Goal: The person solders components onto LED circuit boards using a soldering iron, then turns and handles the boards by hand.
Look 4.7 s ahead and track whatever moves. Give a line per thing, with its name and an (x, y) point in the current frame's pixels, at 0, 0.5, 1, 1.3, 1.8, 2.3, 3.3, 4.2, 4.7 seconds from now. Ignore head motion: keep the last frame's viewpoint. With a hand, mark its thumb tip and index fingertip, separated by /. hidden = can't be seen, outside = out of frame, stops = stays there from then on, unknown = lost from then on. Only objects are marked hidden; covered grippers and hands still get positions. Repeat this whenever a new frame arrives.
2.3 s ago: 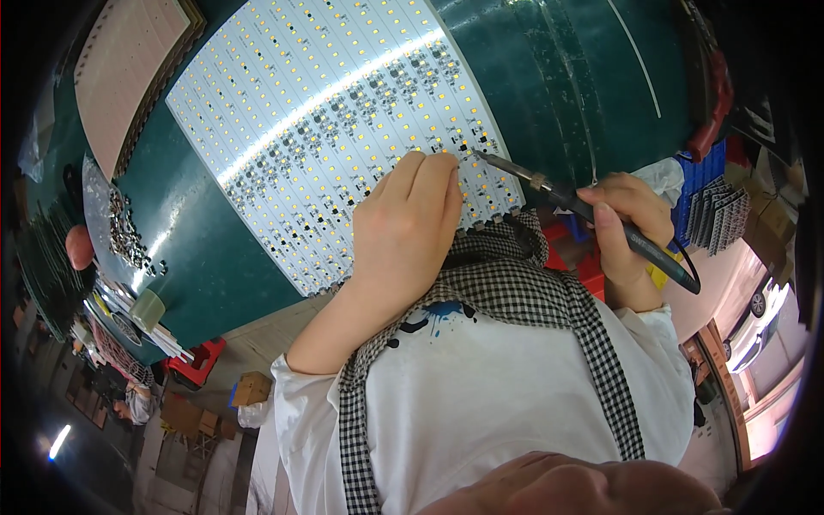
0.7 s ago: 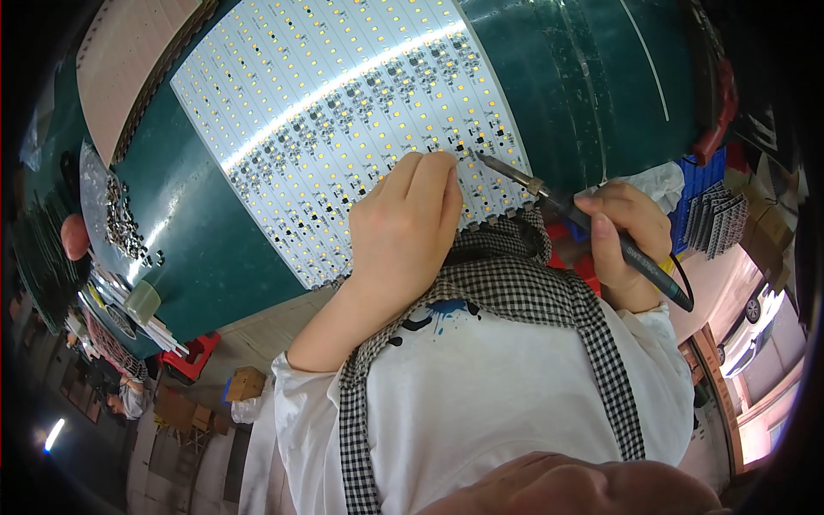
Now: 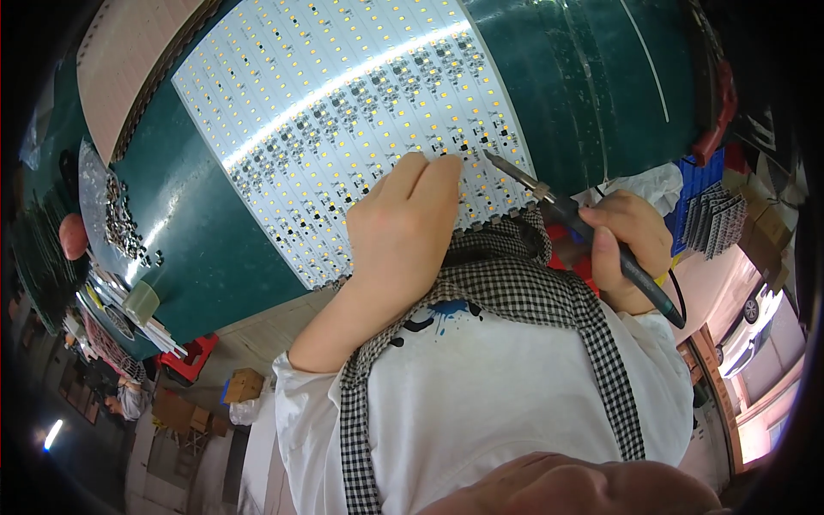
soldering iron: (586, 224) (567, 226) (564, 226) (564, 231) (548, 234) (539, 239) (570, 229) (521, 244) (518, 249)
thin solder wire: (456, 162) (449, 165) (449, 163) (442, 166) (430, 172) hidden hidden hidden (397, 186)
left hand: (447, 181)/(448, 174) (439, 184)/(435, 179) (440, 183)/(435, 176) (434, 187)/(433, 180) (421, 189)/(415, 187) (416, 185)/(415, 185) (410, 191)/(407, 184) (407, 198)/(403, 194) (386, 201)/(381, 201)
right hand: (586, 226)/(587, 209) (571, 225)/(569, 208) (566, 222)/(563, 209) (568, 227)/(568, 213) (553, 228)/(551, 215) (544, 235)/(543, 222) (580, 227)/(579, 215) (520, 238)/(519, 226) (520, 241)/(518, 229)

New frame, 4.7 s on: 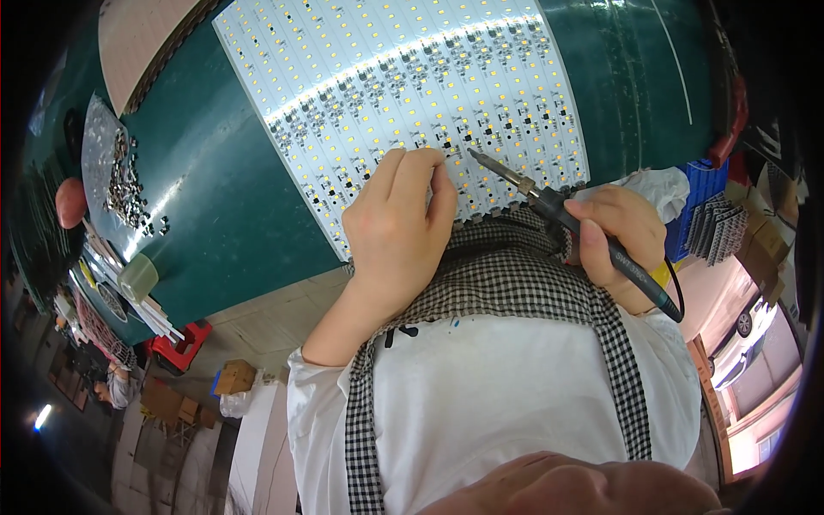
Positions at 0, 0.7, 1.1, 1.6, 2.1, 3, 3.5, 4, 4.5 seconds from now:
soldering iron: (573, 223) (559, 227) (566, 230) (548, 231) (537, 233) (591, 200) (527, 237) stops
thin solder wire: (451, 156) (449, 154) (442, 157) (434, 160) hidden hidden (415, 170) (418, 167) (420, 165)
left hand: (436, 171)/(434, 169) (439, 171)/(436, 165) (430, 172)/(428, 168) (422, 178)/(420, 174) (424, 177)/(425, 170) (325, 166)/(319, 160) (399, 189)/(397, 190) (402, 181)/(400, 183) (407, 181)/(405, 180)
right hand: (574, 216)/(574, 203) (555, 221)/(555, 207) (568, 225)/(568, 212) (547, 221)/(547, 210) (538, 227)/(536, 214) (607, 214)/(609, 184) (536, 230)/(538, 224) (527, 231)/(532, 226) (529, 230)/(532, 226)

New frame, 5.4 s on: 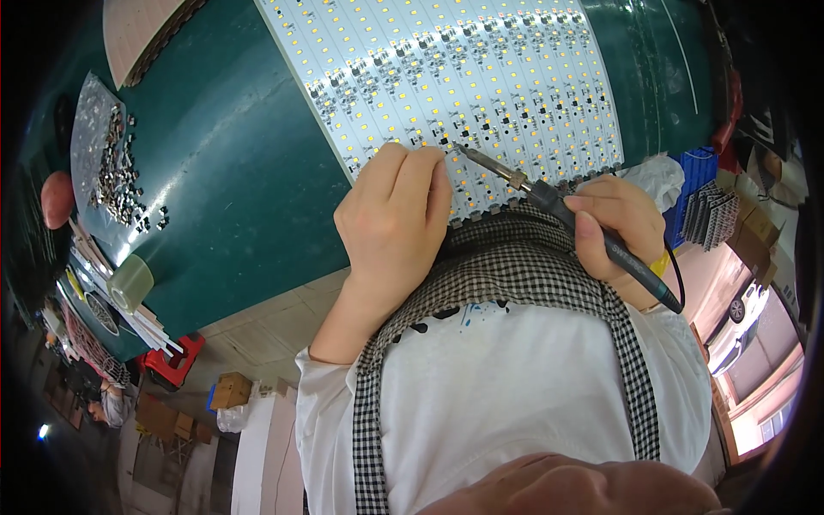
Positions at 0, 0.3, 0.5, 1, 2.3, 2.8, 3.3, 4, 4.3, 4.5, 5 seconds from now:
soldering iron: (568, 215) (563, 219) (560, 221) (566, 220) (544, 227) (540, 228) (529, 227) (526, 235) (528, 230) (528, 235) (519, 236)
thin solder wire: (448, 151) (442, 150) (437, 150) hidden hidden (408, 166) (409, 163) (389, 174) (398, 170) (405, 167) (382, 176)
left hand: (435, 169)/(435, 164) (437, 162)/(437, 156) (430, 159)/(430, 154) (438, 163)/(434, 156) (421, 171)/(417, 165) (398, 180)/(396, 175) (401, 178)/(399, 175) (383, 189)/(377, 184) (398, 179)/(393, 175) (393, 183)/(390, 178) (377, 185)/(373, 181)
right hand: (572, 207)/(576, 200) (566, 212)/(571, 203) (561, 216)/(566, 207) (570, 211)/(574, 204) (545, 219)/(544, 208) (547, 219)/(545, 211) (528, 219)/(529, 209) (532, 225)/(530, 216) (531, 219)/(533, 213) (532, 224)/(533, 218) (526, 226)/(526, 218)

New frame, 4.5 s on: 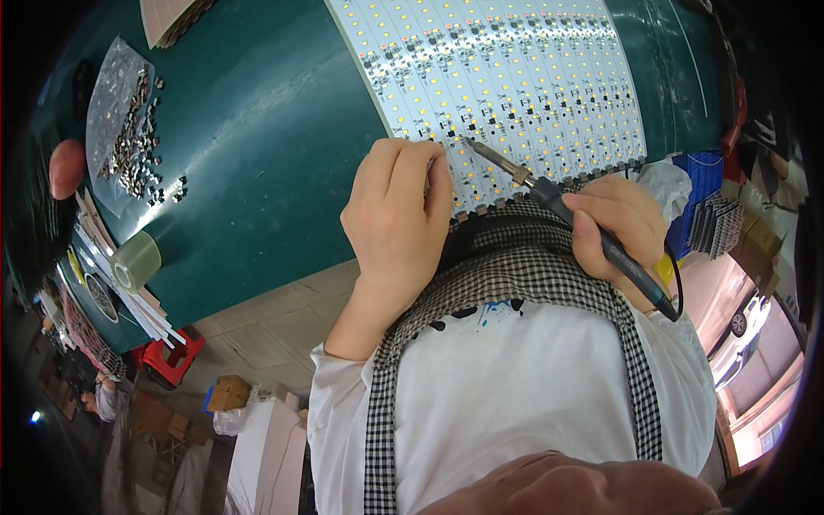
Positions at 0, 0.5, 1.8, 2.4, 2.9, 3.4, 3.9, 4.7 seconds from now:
soldering iron: (570, 215) (563, 215) (544, 218) (533, 220) (544, 220) (545, 211) (538, 213) (547, 207)
thin solder wire: (448, 148) (426, 154) (397, 168) (414, 157) (395, 161) (405, 166) (415, 161) (380, 162)
left hand: (435, 164)/(434, 157) (419, 165)/(418, 159) (402, 173)/(397, 165) (408, 169)/(406, 163) (390, 168)/(385, 166) (401, 176)/(396, 170) (409, 172)/(404, 167) (380, 171)/(371, 167)
right hand: (573, 205)/(576, 198) (569, 206)/(571, 197) (547, 207)/(547, 198) (532, 214)/(532, 204) (547, 212)/(546, 199) (549, 202)/(549, 193) (542, 205)/(542, 196) (561, 208)/(557, 195)

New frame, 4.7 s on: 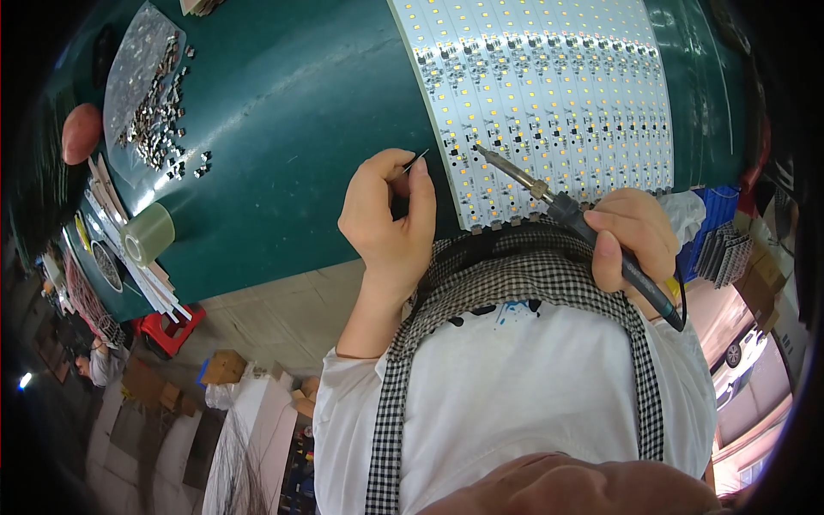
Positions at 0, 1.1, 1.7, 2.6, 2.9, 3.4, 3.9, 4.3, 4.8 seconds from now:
soldering iron: (579, 224) (768, 130) (700, 113) (705, 136) (711, 146) (761, 194) (775, 206) (771, 213) (771, 196)
LED circuit board with pink back: (541, 64) (541, 64) (540, 60) (543, 70) (541, 84) (587, 4) (555, 249) (544, 264) (555, 256)
thin solder wire: (418, 157) hidden (425, 145) hidden hidden (370, 227) hidden hidden hidden
left hand: (417, 166)/(409, 161) (376, 167)/(378, 158) (413, 122)/(408, 118) (423, 150)/(411, 133) (421, 196)/(404, 174) (375, 200)/(355, 204) (370, 227)/(344, 210) (351, 227)/(328, 218) (353, 222)/(335, 213)

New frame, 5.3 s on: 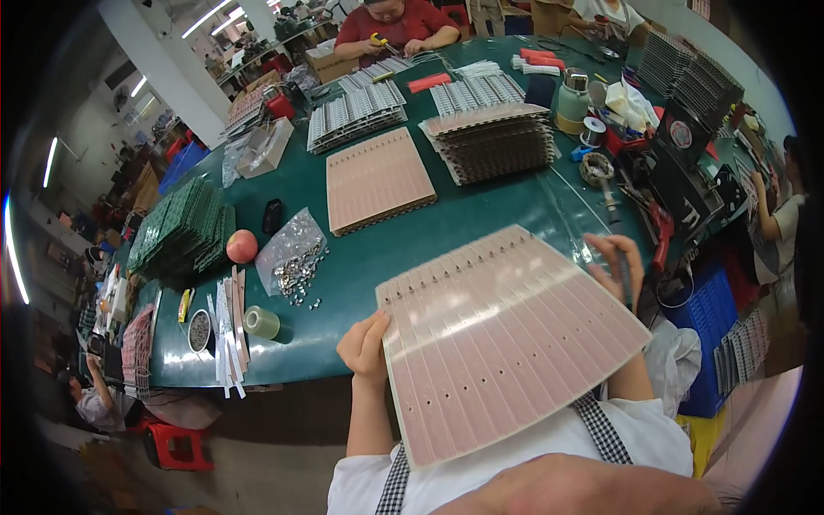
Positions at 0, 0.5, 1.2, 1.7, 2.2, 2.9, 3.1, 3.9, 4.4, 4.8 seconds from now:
soldering iron: (619, 251) (637, 237) (626, 80) (527, 68) (532, 94) (432, 180) (422, 188) (459, 248) (502, 260) (506, 260)
LED circuit board with pink back: (498, 335) (478, 304) (503, 93) (475, 102) (480, 120) stops
left hand: (385, 323)/(384, 315) (354, 303)/(354, 295) (323, 258)/(317, 248) (319, 269)/(321, 262) (302, 246)/(317, 243) (313, 194)/(310, 202) (330, 198)/(326, 206) (337, 201)/(333, 208) (335, 190)/(337, 196) (312, 195)/(314, 197)
right hand: (585, 269)/(600, 238) (625, 352)/(627, 287) (604, 104)/(596, 83) (531, 93)/(519, 83) (543, 118)/(528, 108) (447, 200)/(439, 194) (439, 205)/(433, 202) (470, 265)/(461, 260) (503, 283)/(501, 276) (506, 283)/(502, 276)

